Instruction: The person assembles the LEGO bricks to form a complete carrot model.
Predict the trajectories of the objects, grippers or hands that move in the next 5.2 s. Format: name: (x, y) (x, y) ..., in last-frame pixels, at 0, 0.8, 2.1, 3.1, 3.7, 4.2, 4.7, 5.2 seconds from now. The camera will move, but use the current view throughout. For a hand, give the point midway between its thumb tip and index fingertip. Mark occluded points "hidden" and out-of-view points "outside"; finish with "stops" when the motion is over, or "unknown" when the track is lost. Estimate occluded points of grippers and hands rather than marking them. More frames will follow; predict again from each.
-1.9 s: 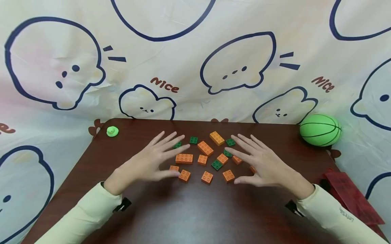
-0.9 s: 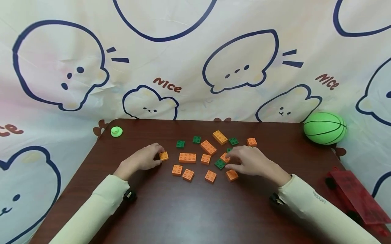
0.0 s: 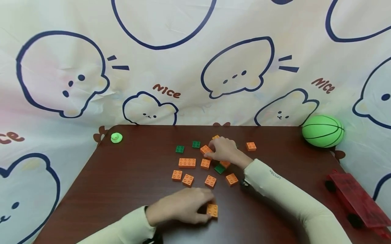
small yellow-orange square brick: (212, 211) (214, 203) hidden hidden hidden hidden hidden hidden
long orange brick: (206, 151) (213, 149) (214, 198) (213, 197) (214, 198) (213, 195) stops
left hand: (208, 210) (209, 204) (209, 203) (209, 199) (209, 202) (205, 184) (187, 166) (188, 165)
right hand: (204, 155) (209, 151) (210, 201) stops

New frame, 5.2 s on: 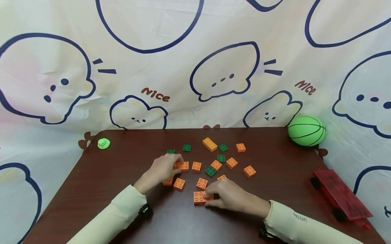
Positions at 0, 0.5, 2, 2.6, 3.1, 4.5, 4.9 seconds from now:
long orange brick: (181, 166) (184, 162) (193, 195) stops
left hand: (179, 169) (182, 164) (195, 196) stops
right hand: (201, 203) (201, 204) (204, 203) (204, 203) (205, 203) (203, 202) (201, 188)

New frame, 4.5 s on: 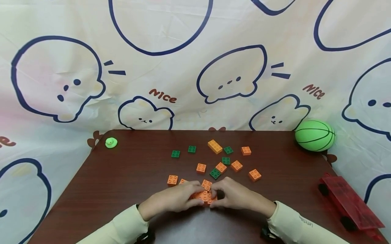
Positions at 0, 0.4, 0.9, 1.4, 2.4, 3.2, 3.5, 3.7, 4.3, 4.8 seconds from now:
long yellow-orange brick: (215, 146) (215, 146) (215, 146) (214, 145) (221, 175) (218, 193) stops
right hand: (207, 204) (205, 189) (212, 145) (209, 147) (214, 176) (210, 195) (210, 196) stops

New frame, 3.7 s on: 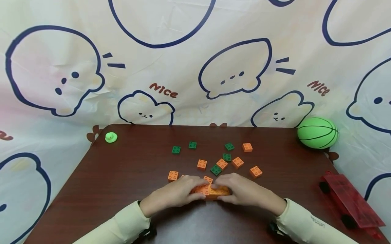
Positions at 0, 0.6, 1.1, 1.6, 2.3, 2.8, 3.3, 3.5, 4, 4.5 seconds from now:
small orange square brick: (173, 176) (173, 176) (173, 176) (173, 176) (174, 177) (172, 174) (184, 175) (189, 180) (190, 184) (190, 183)
left hand: (205, 191) (205, 191) (204, 191) (205, 191) (178, 178) (173, 176) (185, 177) (190, 181) (191, 185) (192, 186)

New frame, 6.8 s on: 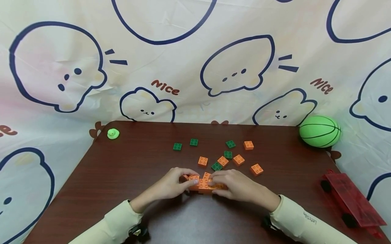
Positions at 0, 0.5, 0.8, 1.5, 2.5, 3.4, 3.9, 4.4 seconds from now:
small orange square brick: (202, 161) (202, 161) (202, 161) (202, 161) (202, 161) (202, 161) (201, 161) (215, 161)
left hand: (196, 179) (195, 178) (195, 178) (194, 180) (193, 176) (195, 184) (195, 184) (201, 186)
right hand: (207, 191) (206, 190) (207, 191) (207, 191) (207, 191) (205, 176) (197, 165) (210, 165)

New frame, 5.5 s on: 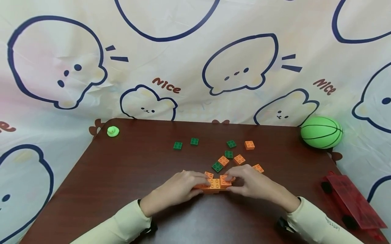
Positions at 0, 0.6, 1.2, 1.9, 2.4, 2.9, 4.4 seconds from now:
left hand: (204, 190) (203, 190) (203, 190) (203, 190) (203, 190) (203, 190) (193, 165)
right hand: (222, 188) (223, 188) (224, 189) (222, 189) (223, 190) (221, 189) (209, 189)

